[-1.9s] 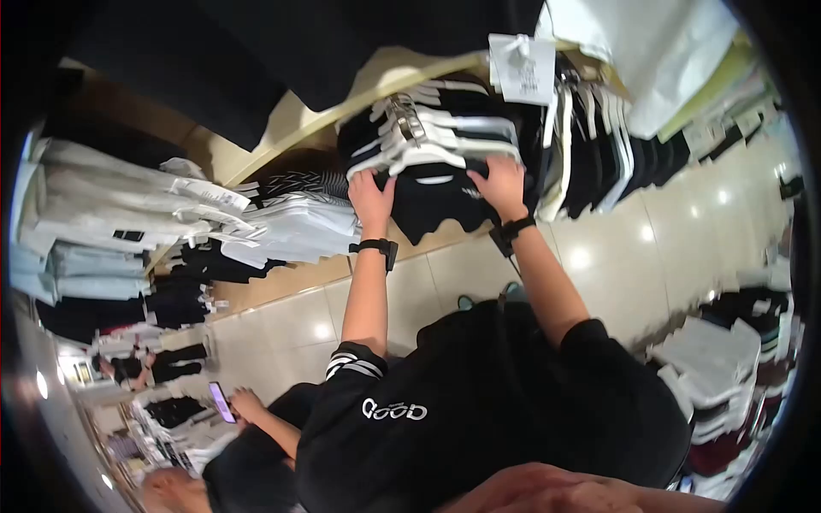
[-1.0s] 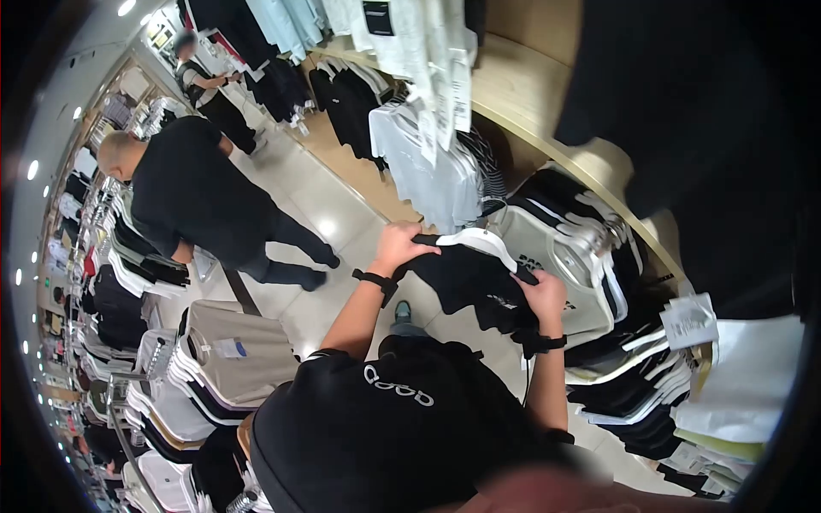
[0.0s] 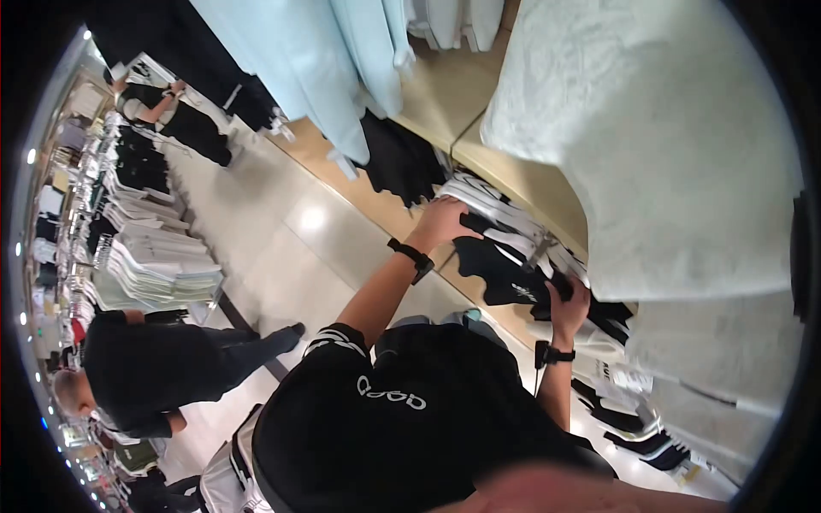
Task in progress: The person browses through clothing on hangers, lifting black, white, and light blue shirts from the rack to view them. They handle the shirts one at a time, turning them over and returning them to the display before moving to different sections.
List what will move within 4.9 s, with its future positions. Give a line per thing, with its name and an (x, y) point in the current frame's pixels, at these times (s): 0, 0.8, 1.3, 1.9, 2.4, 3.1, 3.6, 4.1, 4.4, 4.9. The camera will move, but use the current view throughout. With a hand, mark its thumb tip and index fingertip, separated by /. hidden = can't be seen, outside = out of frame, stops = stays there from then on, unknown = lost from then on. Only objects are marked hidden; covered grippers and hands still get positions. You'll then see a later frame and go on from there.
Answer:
off-white T-shirt with black lettering: (600, 356) (600, 356) (600, 356) (606, 367) (610, 384) (516, 403) (434, 400) (378, 301) (365, 217) (369, 166)
left hand: (477, 237)/(463, 213) (485, 291)/(493, 287) (477, 368)/(476, 355) (628, 366)/(632, 352) (622, 395)/(622, 384) (494, 463)/(475, 463) (387, 440)/(371, 437) (324, 303)/(311, 295) (303, 185)/(291, 177) (327, 134)/(325, 122)
right hand: (551, 281)/(570, 277) (510, 392)/(520, 403) (479, 481)/(481, 481) (612, 449)/(617, 449) (649, 413)/(657, 411) (564, 424)/(576, 420) (465, 402)/(481, 397) (414, 278)/(434, 273) (391, 189)/(410, 193) (375, 166)/(393, 178)

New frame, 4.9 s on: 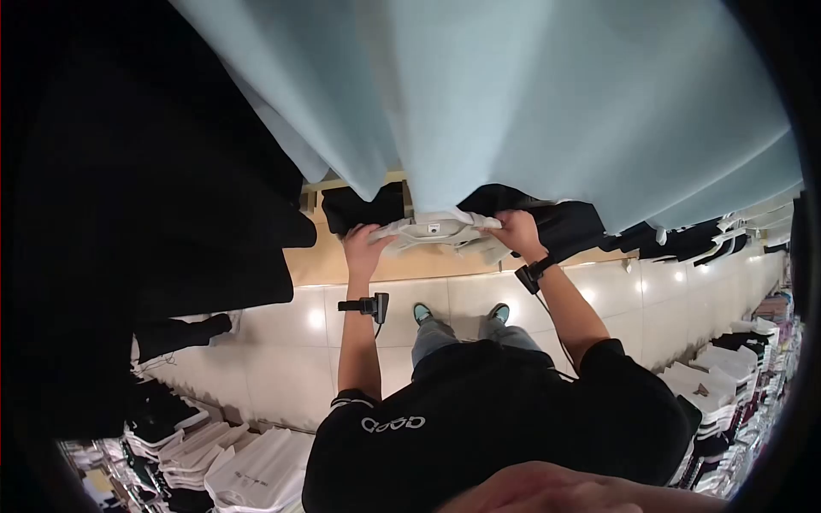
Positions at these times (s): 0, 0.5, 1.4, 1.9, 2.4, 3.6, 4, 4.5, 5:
dark navy T-shirt with hang tag: (664, 223) (664, 223) (664, 223) (664, 223) (664, 223) (655, 237) (668, 286) (663, 283) (616, 316)
left hand: (394, 236)/(377, 226) (388, 236)/(372, 225) (474, 326)/(471, 320) (627, 307)/(625, 302) (685, 278)/(683, 275) (706, 230)/(708, 225) (720, 244)/(718, 236) (703, 283)/(696, 288) (665, 370)/(656, 384)
right hand: (480, 230)/(501, 228) (480, 227)/(498, 223) (591, 333)/(595, 327) (633, 380)/(632, 380) (676, 366)/(673, 367) (725, 235)/(726, 235) (731, 283)/(733, 284) (727, 279)/(728, 268) (694, 316)/(692, 310)

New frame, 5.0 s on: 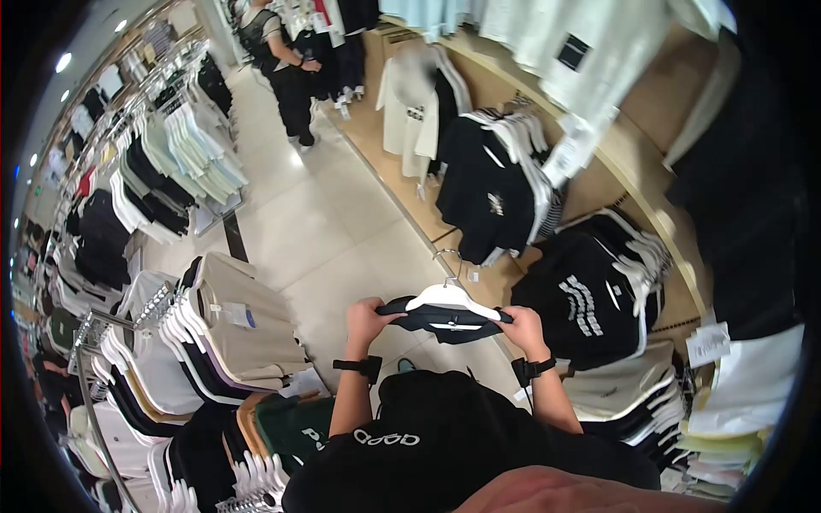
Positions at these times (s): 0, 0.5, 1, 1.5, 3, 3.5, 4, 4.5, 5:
dark navy T-shirt with hang tag: (446, 324) (397, 299) (380, 221) (403, 156) (408, 127) stops
left hand: (402, 313)/(379, 312) (341, 244)/(322, 245) (346, 144)/(331, 145) (379, 77)/(370, 77) (400, 185)/(409, 184) (487, 243)/(493, 244) (576, 286)/(583, 284) (637, 375)/(639, 373) (663, 365)/(666, 357)
right hand: (493, 319)/(497, 313) (427, 243)/(429, 236) (409, 139)/(416, 136) (423, 90)/(436, 96) (364, 273)/(366, 280) (442, 307)/(441, 314) (534, 364)/(533, 368) (623, 411)/(623, 417) (625, 392)/(626, 400)

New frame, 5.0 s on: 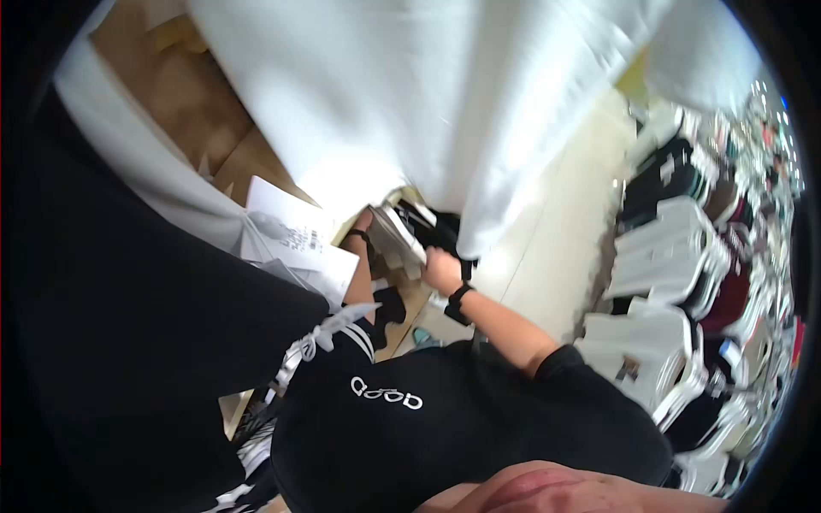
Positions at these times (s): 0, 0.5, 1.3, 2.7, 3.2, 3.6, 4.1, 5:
cream T-shirt with small chest emblem: (398, 244) (434, 263) (458, 364) outside outside outside outside outside
left hand: (370, 193)/(360, 189) (392, 243)/(384, 233) (460, 418)/(457, 429) outside outside outside outside (343, 469)/(339, 461)
right hand: (420, 265)/(430, 256) (470, 235)/(468, 225) (450, 336)/(451, 315) outside outside outside outside (431, 506)/(437, 501)

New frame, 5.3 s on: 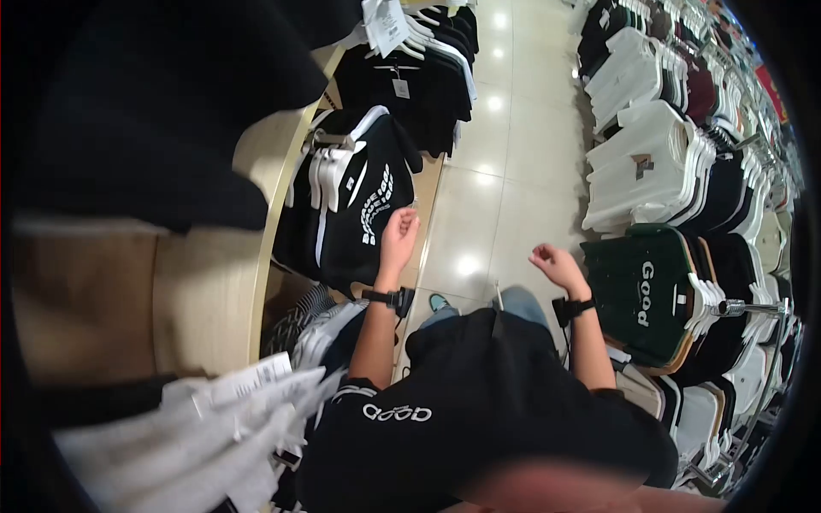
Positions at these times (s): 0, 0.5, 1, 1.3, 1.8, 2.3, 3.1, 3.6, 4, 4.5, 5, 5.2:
black T-shirt with hang tag: (400, 103) (400, 103) (400, 100) (399, 98) (471, 84) (518, 172) (491, 325) (377, 398) (355, 385) (348, 388) stops
left hand: (418, 219)/(415, 212) (419, 93)/(403, 86) (383, 59)/(368, 53) (385, 61)/(372, 57) (457, 81)/(442, 95) (545, 212)/(552, 228) (500, 386)/(506, 399) (365, 452)/(373, 465) (351, 434)/(350, 444) (377, 411)/(371, 412) (439, 309)/(438, 306) (463, 260)/(460, 255)
right hand: (532, 258)/(537, 254) (487, 108)/(490, 108) (432, 91)/(430, 83) (440, 71)/(439, 68) (487, 54)/(492, 50) (515, 127)/(503, 114) (457, 290)/(451, 288) (340, 367)/(332, 360) (341, 358)/(331, 354) (428, 333)/(432, 318) (546, 252)/(546, 246) (569, 236)/(568, 232)

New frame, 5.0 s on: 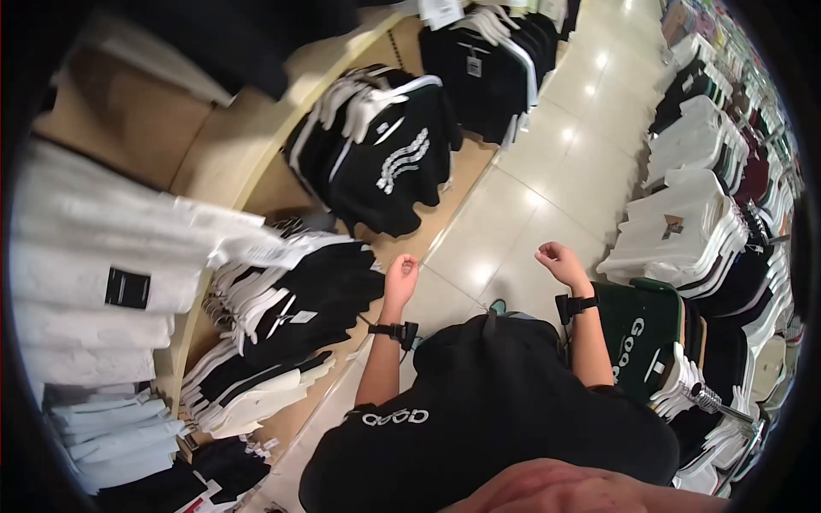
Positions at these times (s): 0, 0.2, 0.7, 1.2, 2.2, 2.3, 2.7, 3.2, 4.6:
black T-shirt with white lettering: (395, 164) (395, 164) (402, 159) (403, 157) (502, 267) (496, 293) (456, 378) (351, 446) (247, 428)
left hand: (416, 265)/(416, 262) (455, 229)/(453, 223) (365, 160)/(337, 160) (373, 160)/(359, 170) (514, 313)/(522, 330) (505, 345)/(513, 358) (466, 434)/(473, 443) (343, 481)/(349, 491) (265, 437)/(261, 436)
right hand: (536, 255)/(541, 251) (567, 252)/(569, 249) (492, 135)/(491, 129) (420, 102)/(411, 81) (474, 240)/(461, 221) (464, 278)/(450, 257) (413, 366)/(399, 354) (307, 417)/(302, 405) (298, 425)/(298, 410)

